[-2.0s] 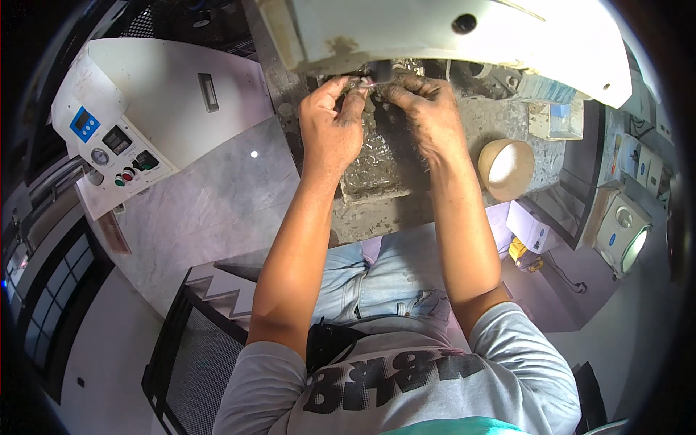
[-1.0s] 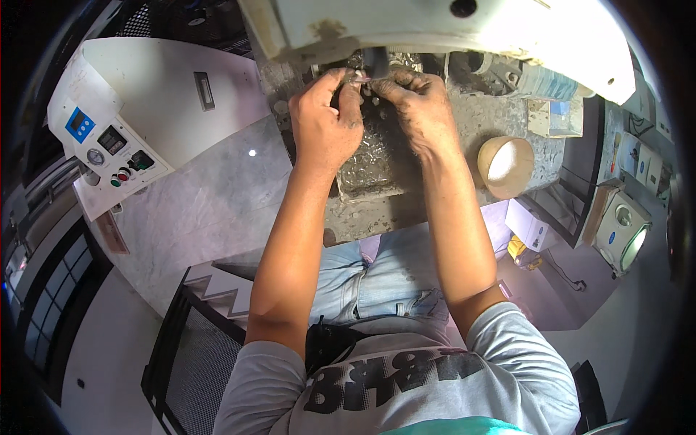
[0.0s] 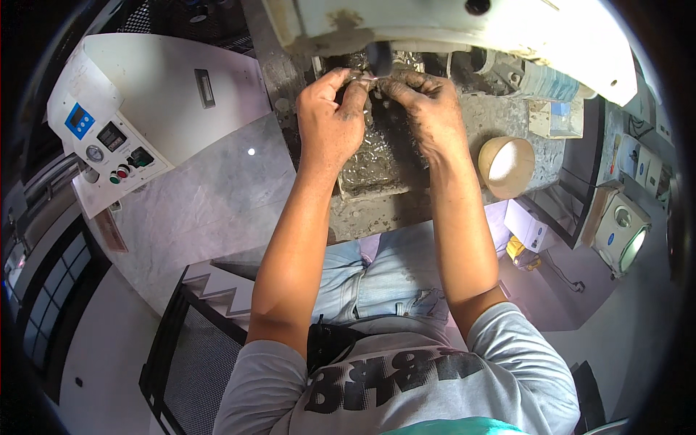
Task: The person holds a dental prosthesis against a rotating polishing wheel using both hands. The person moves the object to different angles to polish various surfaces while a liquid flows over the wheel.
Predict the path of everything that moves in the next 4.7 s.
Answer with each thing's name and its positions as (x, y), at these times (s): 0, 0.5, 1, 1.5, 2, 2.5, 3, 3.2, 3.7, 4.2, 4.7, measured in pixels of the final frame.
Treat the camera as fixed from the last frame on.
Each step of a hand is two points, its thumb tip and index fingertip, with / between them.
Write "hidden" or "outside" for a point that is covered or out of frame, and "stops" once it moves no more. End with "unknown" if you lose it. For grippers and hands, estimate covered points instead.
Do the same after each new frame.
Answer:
left hand: (360, 82)/(367, 78) (362, 83)/(371, 81) (359, 83)/(369, 80) (355, 85)/(362, 78) (360, 81)/(364, 75) (358, 84)/(366, 78) (357, 77)/(358, 64) (359, 76)/(357, 64) (356, 86)/(361, 75) (361, 87)/(368, 80) (364, 88)/(369, 82)

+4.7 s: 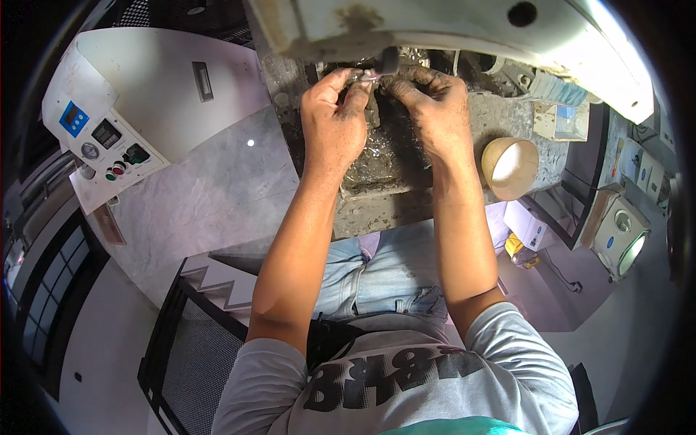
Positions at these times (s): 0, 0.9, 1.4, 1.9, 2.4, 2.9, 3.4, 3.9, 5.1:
small pink denture with white teeth: (371, 76) (369, 74) (369, 76) (369, 71) (370, 73) (372, 77) (369, 75) (380, 96) (387, 86)
left hand: (367, 84)/(373, 77) (360, 80)/(370, 74) (359, 83)/(366, 75) (356, 78)/(363, 72) (357, 79)/(365, 74) (366, 83)/(371, 74) (358, 88)/(363, 82) (365, 117)/(363, 103) (375, 84)/(376, 79)
right hand: (391, 83)/(388, 74) (388, 81)/(385, 74) (385, 83)/(382, 76) (388, 80)/(381, 74) (387, 79)/(381, 75) (390, 82)/(387, 76) (384, 83)/(379, 77) (385, 110)/(386, 99) (405, 108)/(407, 93)

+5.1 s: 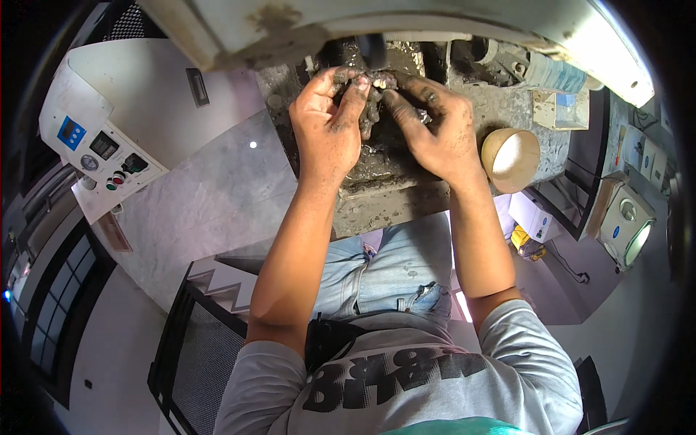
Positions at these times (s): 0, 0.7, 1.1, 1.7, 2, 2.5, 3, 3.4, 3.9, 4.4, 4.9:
right hand: (399, 103)/(400, 88) (402, 82)/(397, 69) (401, 87)/(397, 76) (397, 85)/(393, 75) (406, 76)/(399, 68) (398, 70)/(397, 63) (398, 71)/(397, 66) (399, 81)/(393, 70) (401, 67)/(398, 58) (398, 67)/(397, 61) (398, 73)/(394, 62)

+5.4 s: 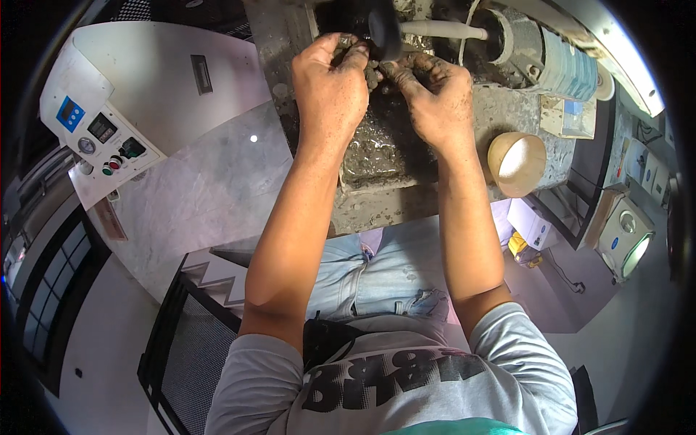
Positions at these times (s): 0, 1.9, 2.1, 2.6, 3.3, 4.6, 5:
small pink denture with white teeth: (370, 59) (389, 64) (386, 64) (385, 64) (389, 64) (382, 68) (384, 66)
left hand: (363, 46)/(370, 47) (379, 73)/(379, 66) (374, 71)/(373, 67) (371, 77)/(371, 68) (375, 73)/(372, 66) (374, 71)/(375, 63) (377, 73)/(378, 59)
right hand: (393, 70)/(390, 65) (415, 74)/(411, 60) (415, 75)/(408, 59) (411, 74)/(407, 60) (411, 71)/(408, 60) (409, 80)/(405, 68) (411, 71)/(408, 59)

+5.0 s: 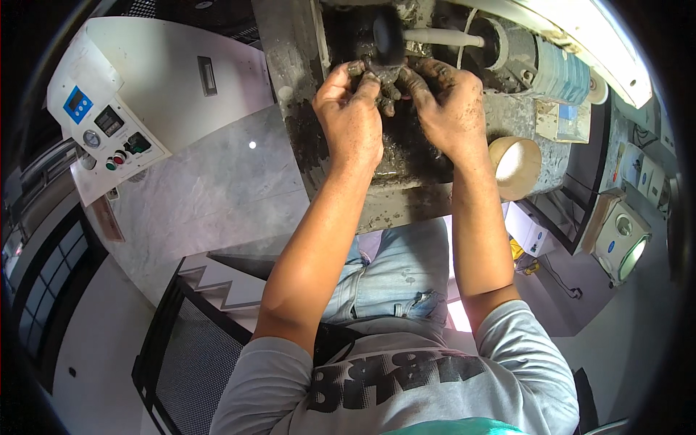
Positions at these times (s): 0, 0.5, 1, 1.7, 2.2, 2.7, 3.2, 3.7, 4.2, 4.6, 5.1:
small pink denture with white teeth: (385, 72) (392, 70) (382, 72) (383, 93) (406, 97) (404, 99) (403, 100) (390, 94) (385, 95) (386, 97) (393, 96)
left hand: (378, 78)/(379, 65) (382, 84)/(385, 66) (372, 79)/(378, 69) (395, 104)/(392, 86) (402, 105)/(405, 90) (403, 102)/(399, 88) (397, 105)/(400, 86) (390, 103)/(388, 81) (391, 103)/(390, 88) (389, 106)/(390, 87) (384, 104)/(383, 89)
right hand: (411, 77)/(408, 66) (416, 80)/(408, 65) (408, 81)/(402, 66) (434, 126)/(431, 105) (434, 128)/(432, 108) (430, 129)/(429, 110) (432, 129)/(425, 104) (432, 120)/(433, 98) (428, 119)/(427, 98) (427, 118)/(429, 95) (417, 115)/(414, 94)

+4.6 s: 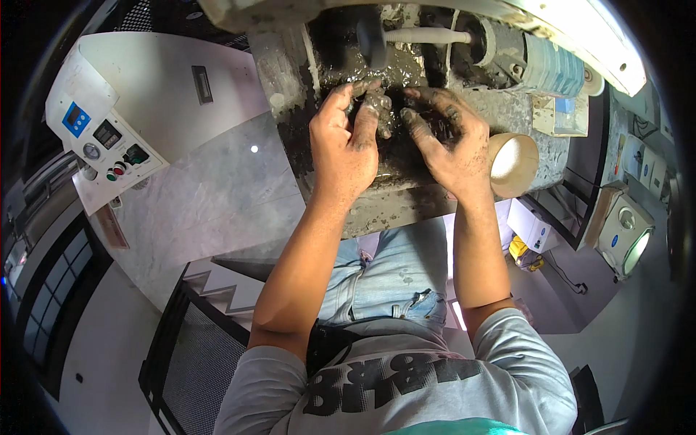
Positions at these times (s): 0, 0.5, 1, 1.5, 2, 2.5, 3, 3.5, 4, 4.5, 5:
small pink denture with white teeth: (375, 99) (382, 98) (374, 84) (362, 70) (359, 68) (381, 83) (379, 90) (373, 89) (383, 83) (377, 77) (382, 70)
left hand: (379, 108)/(379, 89) (374, 106)/(372, 92) (364, 93)/(366, 82) (349, 75)/(353, 62) (348, 81)/(352, 63) (374, 107)/(373, 91) (371, 94)/(372, 83) (364, 92)/(368, 85) (373, 83)/(378, 82) (362, 73)/(364, 68) (372, 73)/(375, 66)
right hand: (417, 118)/(419, 95) (407, 116)/(404, 94) (401, 96)/(401, 86) (381, 82)/(377, 76) (382, 83)/(378, 77) (389, 103)/(394, 86) (407, 116)/(411, 84) (412, 151)/(400, 126) (408, 101)/(408, 81) (397, 78)/(394, 64) (405, 77)/(400, 59)

